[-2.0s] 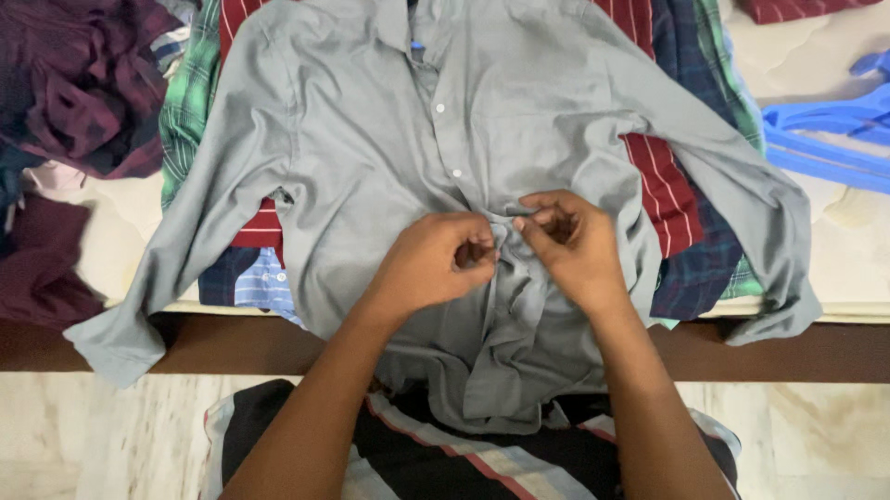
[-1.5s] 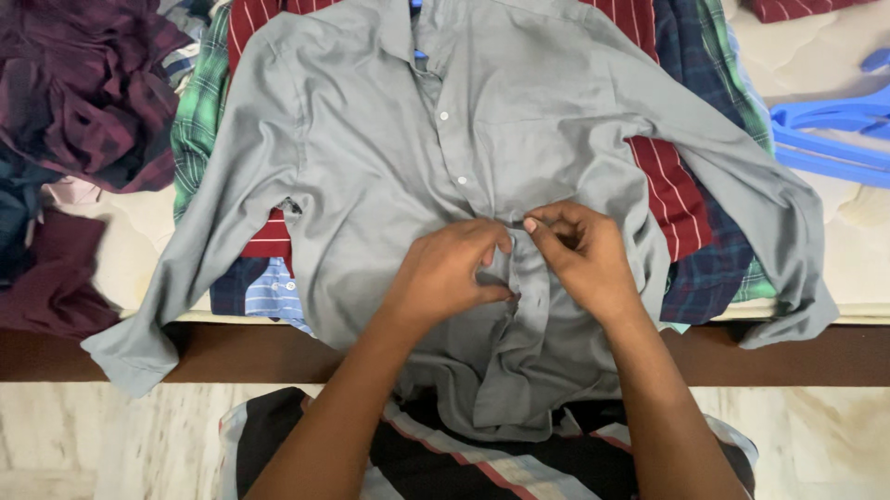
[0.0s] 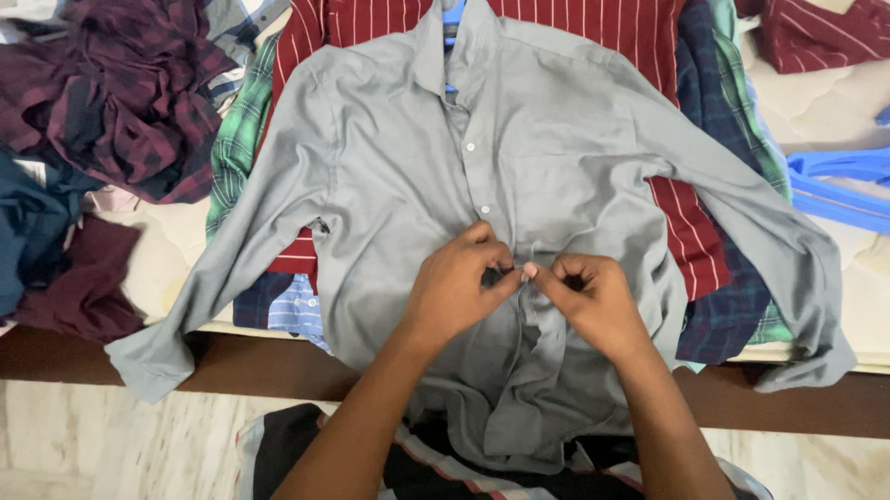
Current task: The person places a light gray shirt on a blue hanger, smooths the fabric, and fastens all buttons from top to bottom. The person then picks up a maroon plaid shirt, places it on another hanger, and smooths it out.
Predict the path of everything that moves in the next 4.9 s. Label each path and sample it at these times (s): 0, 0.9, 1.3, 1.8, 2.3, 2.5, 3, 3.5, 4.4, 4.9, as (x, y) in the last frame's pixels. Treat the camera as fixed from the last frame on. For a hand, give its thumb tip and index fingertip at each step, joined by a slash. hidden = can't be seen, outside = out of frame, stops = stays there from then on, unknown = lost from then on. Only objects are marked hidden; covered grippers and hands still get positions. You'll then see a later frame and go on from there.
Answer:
light gray button-up shirt: (485, 217) (456, 225) (466, 211) (475, 148) (474, 146) (490, 146) (523, 159) (516, 183) (512, 193) (504, 201)
blue plastic hanger: (452, 18) (452, 18) (449, 14) outside outside outside outside hidden hidden hidden
left hand: (522, 276)/(504, 272) (512, 245)/(479, 261) (502, 241)/(474, 266) (505, 236)/(478, 259) (490, 236)/(462, 203) (493, 250)/(467, 207) (495, 268)/(483, 230) (548, 364)/(541, 344) (522, 280)/(520, 259) (510, 263)/(506, 261)
right hand: (532, 272)/(557, 301) (452, 136)/(443, 80) (465, 101)/(468, 77) outside (459, 96)/(464, 40) (496, 247)/(512, 230) (600, 275)/(596, 254) (560, 269)/(579, 243) (530, 316)/(561, 324) (519, 283)/(530, 252)

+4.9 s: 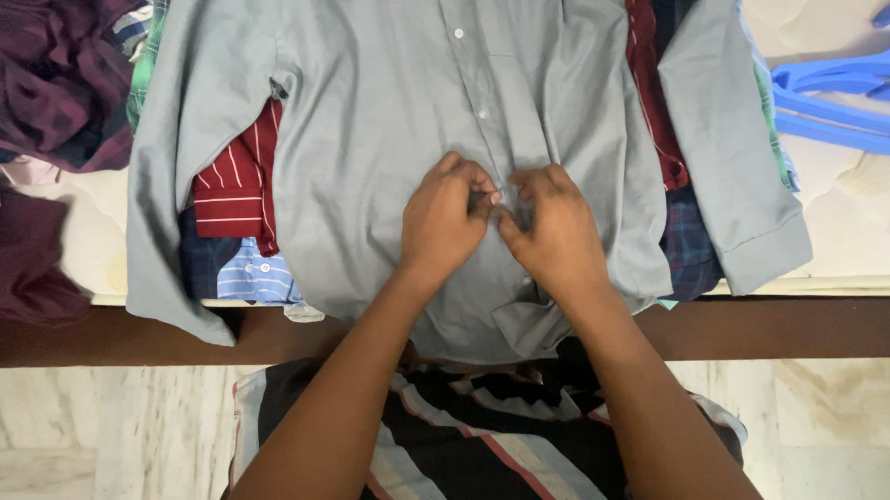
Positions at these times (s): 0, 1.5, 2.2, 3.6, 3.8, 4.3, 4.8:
left hand: (492, 196)/(487, 193) (503, 201)/(505, 187) (501, 203)/(501, 190) (499, 202)/(497, 197) (503, 202)/(498, 194) (496, 200)/(500, 188) (491, 203)/(511, 173)
right hand: (503, 217)/(513, 181) (508, 195)/(507, 195) (528, 194)/(534, 189) (512, 202)/(512, 195) (511, 208)/(512, 197) (509, 206)/(517, 191) (508, 206)/(514, 189)

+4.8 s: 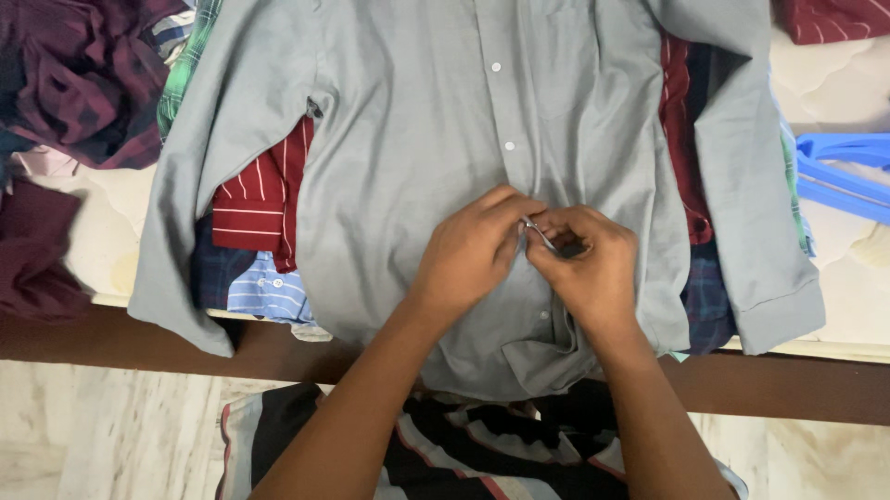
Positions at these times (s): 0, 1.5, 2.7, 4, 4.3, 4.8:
light gray button-up shirt: (506, 147) (503, 155) (511, 151) (518, 171) (523, 177) (526, 172)
left hand: (518, 231)/(541, 203) (523, 221)/(529, 210) (530, 214)/(522, 210) (545, 293)/(544, 296) (563, 284)/(563, 278) (555, 281)/(549, 270)
right hand: (533, 234)/(541, 218) (531, 235)/(533, 224) (596, 313)/(589, 267) (578, 292)/(590, 293) (588, 282)/(586, 276) (580, 276)/(587, 271)

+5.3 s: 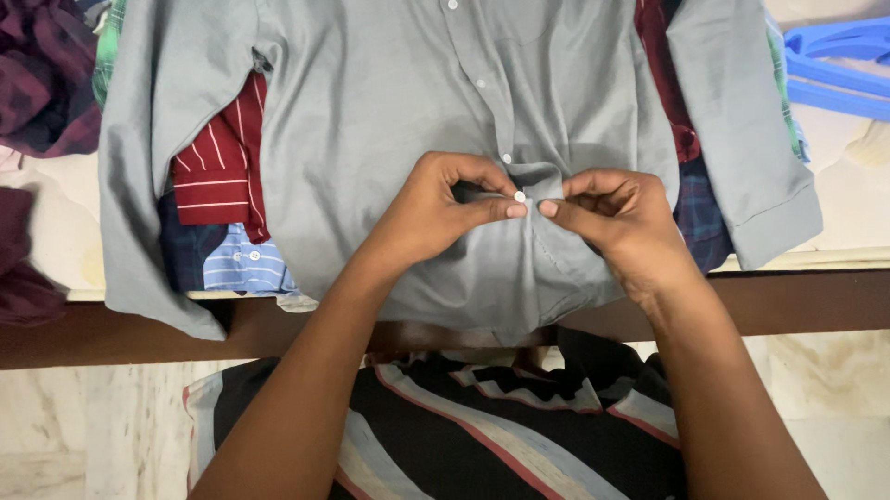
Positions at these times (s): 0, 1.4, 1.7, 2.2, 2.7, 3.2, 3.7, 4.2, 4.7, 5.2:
light gray button-up shirt: (481, 106) (481, 94) (477, 88) (476, 88) (476, 86) stops
left hand: (523, 213)/(516, 206) (525, 216)/(520, 199) (512, 211)/(514, 193) (512, 209)/(515, 198) (511, 209)/(511, 200) (518, 208)/(511, 197) (521, 212)/(518, 192) (519, 208)/(533, 180) (531, 213)/(525, 199) (523, 196)/(530, 182)
right hand: (548, 208)/(553, 196) (531, 207)/(540, 208) (538, 207)/(538, 200) (536, 210)/(534, 203) (533, 211)/(532, 201) (533, 214)/(532, 202) (534, 212)/(538, 196) (531, 218)/(532, 204) (544, 205)/(544, 185) (538, 200)/(536, 184)

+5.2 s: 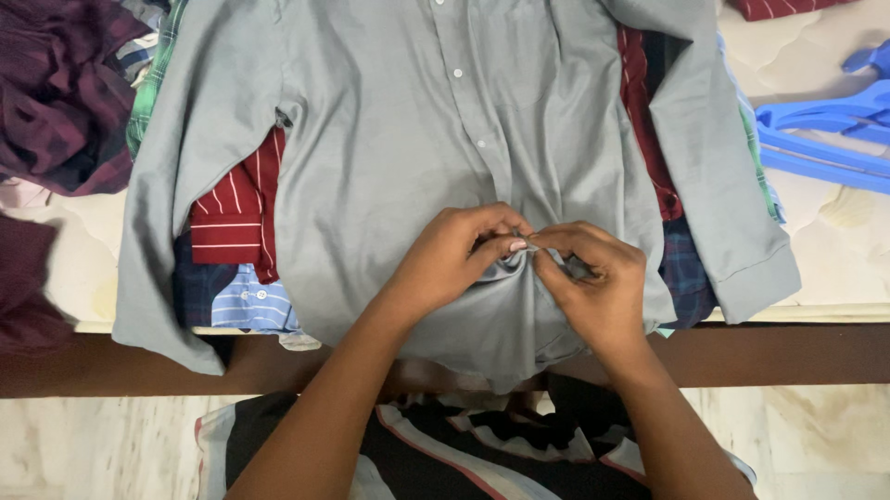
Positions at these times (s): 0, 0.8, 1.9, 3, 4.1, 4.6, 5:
light gray button-up shirt: (481, 144) (480, 135) (460, 111) (459, 125) (458, 126) (469, 117) (471, 172)
left hand: (521, 246)/(527, 233) (520, 225)/(506, 228) (271, 228)/(244, 223) (398, 155)/(373, 92) (406, 145)/(378, 79) (318, 200)/(283, 191) (248, 295)/(255, 301)
right hand: (535, 250)/(533, 236) (537, 246)/(541, 236) (694, 203)/(681, 211) (522, 187)/(529, 140) (521, 185)/(524, 139) (630, 151)/(661, 143) (736, 249)/(724, 279)

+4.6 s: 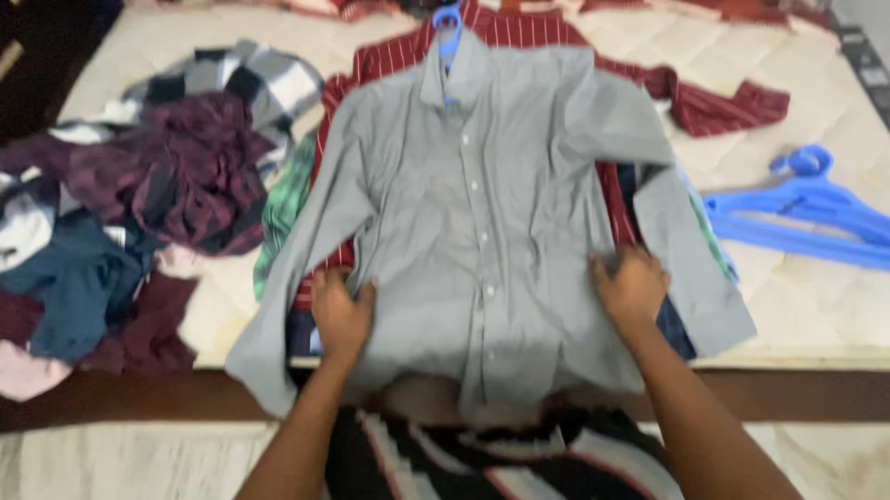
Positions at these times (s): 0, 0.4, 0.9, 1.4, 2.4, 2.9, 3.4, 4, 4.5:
light gray button-up shirt: (481, 229) (481, 262) (482, 322) (485, 335) (476, 353) (476, 358) (482, 360) (493, 340) (506, 296)
blue plastic hanger: (449, 44) (454, 99) (454, 166) (454, 166) (467, 287) (471, 297) (467, 293) (510, 160) (499, 86)
left hand: (373, 281)/(349, 274) (322, 339)/(325, 346) (422, 243)/(403, 247) (428, 213)/(428, 201) (390, 256)/(404, 261) (417, 297)/(401, 276) (422, 299)/(404, 288) (431, 219)/(418, 179) (405, 132)/(391, 134)
right hand: (596, 253)/(619, 250) (675, 321)/(676, 347) (542, 262)/(559, 281) (478, 209)/(483, 201) (530, 243)/(513, 253) (553, 279)/(563, 284) (525, 308)/(516, 282) (531, 150)/(524, 146) (586, 154)/(603, 148)

